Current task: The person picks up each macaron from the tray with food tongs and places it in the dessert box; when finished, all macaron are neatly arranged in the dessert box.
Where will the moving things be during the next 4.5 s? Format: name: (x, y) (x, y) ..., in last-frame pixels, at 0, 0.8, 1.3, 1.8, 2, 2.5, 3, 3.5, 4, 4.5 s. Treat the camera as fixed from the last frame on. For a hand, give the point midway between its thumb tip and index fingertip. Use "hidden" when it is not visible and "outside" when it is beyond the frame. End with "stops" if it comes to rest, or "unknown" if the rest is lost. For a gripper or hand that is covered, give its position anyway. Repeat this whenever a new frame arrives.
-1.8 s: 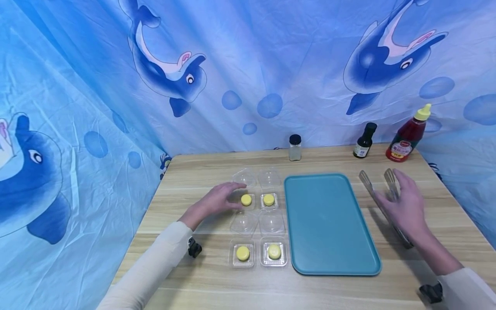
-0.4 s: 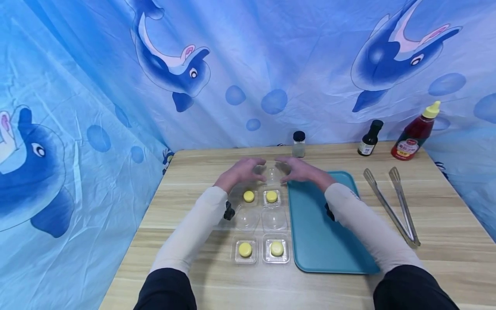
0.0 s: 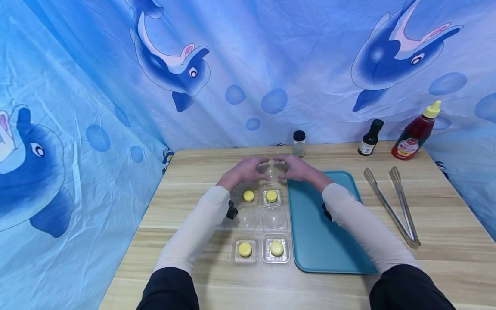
clear plastic dome lid: (273, 172) (271, 167) (273, 165) (273, 173) (271, 179) (271, 188) (272, 193) stops
left hand: (266, 169) (264, 164) (262, 165) (262, 174) (262, 179) (262, 189) (262, 194) (262, 192) (262, 194) (258, 187)
right hand: (272, 169) (276, 161) (280, 164) (277, 174) (274, 180) (274, 188) (274, 192) (275, 192) (274, 194) (275, 185)

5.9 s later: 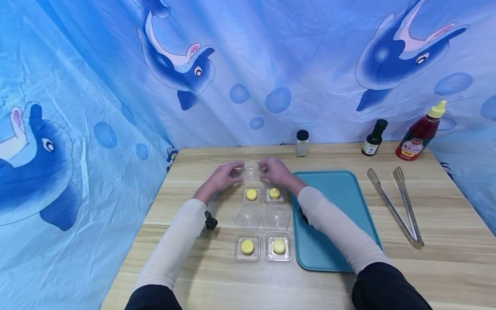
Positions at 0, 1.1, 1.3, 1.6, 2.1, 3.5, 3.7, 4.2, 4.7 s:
clear plastic dome lid: (251, 173) (252, 169) (253, 170) (253, 173) (251, 179) (251, 193) stops
left hand: (239, 172) (238, 168) (239, 169) (241, 172) (241, 179) (241, 192) (242, 193) (242, 193) (249, 185)
right hand: (254, 171) (259, 169) (260, 170) (260, 172) (252, 180) (253, 194) (253, 194) (253, 192) (265, 188)

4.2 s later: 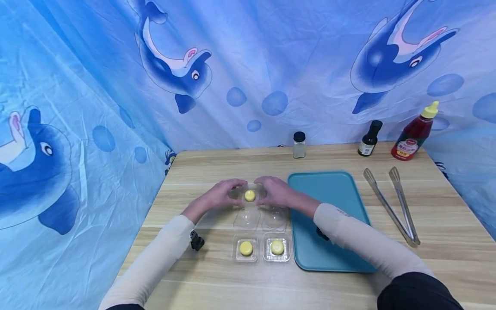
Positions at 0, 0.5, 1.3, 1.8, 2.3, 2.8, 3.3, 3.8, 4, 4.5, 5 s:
clear plastic dome lid: (274, 219) (274, 219) (274, 219) (275, 218) (275, 217) (274, 208) (274, 203) (274, 198) (276, 199) (278, 206) (276, 209)
left hand: (241, 194) (247, 186) (261, 214) (262, 218) (263, 217) (264, 207) (266, 204) (266, 202) (266, 202) (267, 205) (265, 209)
right hand: (252, 194) (263, 189) (280, 216) (278, 218) (277, 218) (279, 208) (280, 196) (283, 196) (285, 202) (289, 211) (279, 208)

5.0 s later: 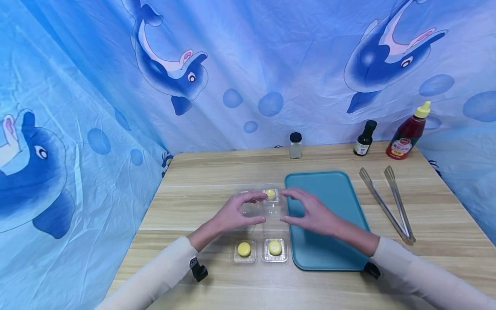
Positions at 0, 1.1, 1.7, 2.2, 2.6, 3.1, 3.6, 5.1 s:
clear plastic dome lid: (273, 208) (275, 241) (275, 246) stops
left hand: (262, 209) (264, 243) (265, 252) (265, 252) (265, 251) (246, 216) (228, 214) (228, 215)
right hand: (275, 208) (279, 241) (279, 251) (278, 252) (276, 249) (261, 222) (249, 220) (243, 215)

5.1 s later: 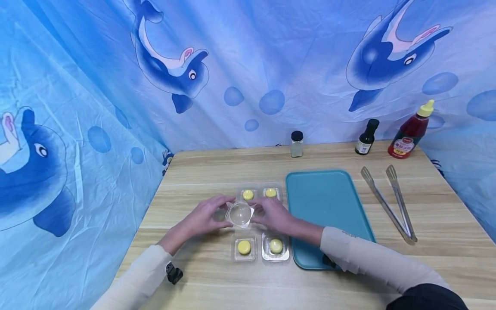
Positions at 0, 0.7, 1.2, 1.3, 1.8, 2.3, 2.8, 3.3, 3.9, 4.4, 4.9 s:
clear plastic dome lid: (241, 214) (243, 206) (245, 201) (245, 200) (247, 203) (246, 205) (246, 206) (244, 221) (245, 241) (244, 246) (244, 246)
left hand: (229, 214) (232, 206) (234, 205) (235, 205) (236, 204) (236, 206) (234, 208) (235, 224) (235, 245) (235, 251) (236, 250)
right hand: (243, 214) (247, 199) (249, 197) (250, 199) (255, 210) (245, 209) (244, 207) (244, 224) (243, 244) (243, 251) (242, 251)

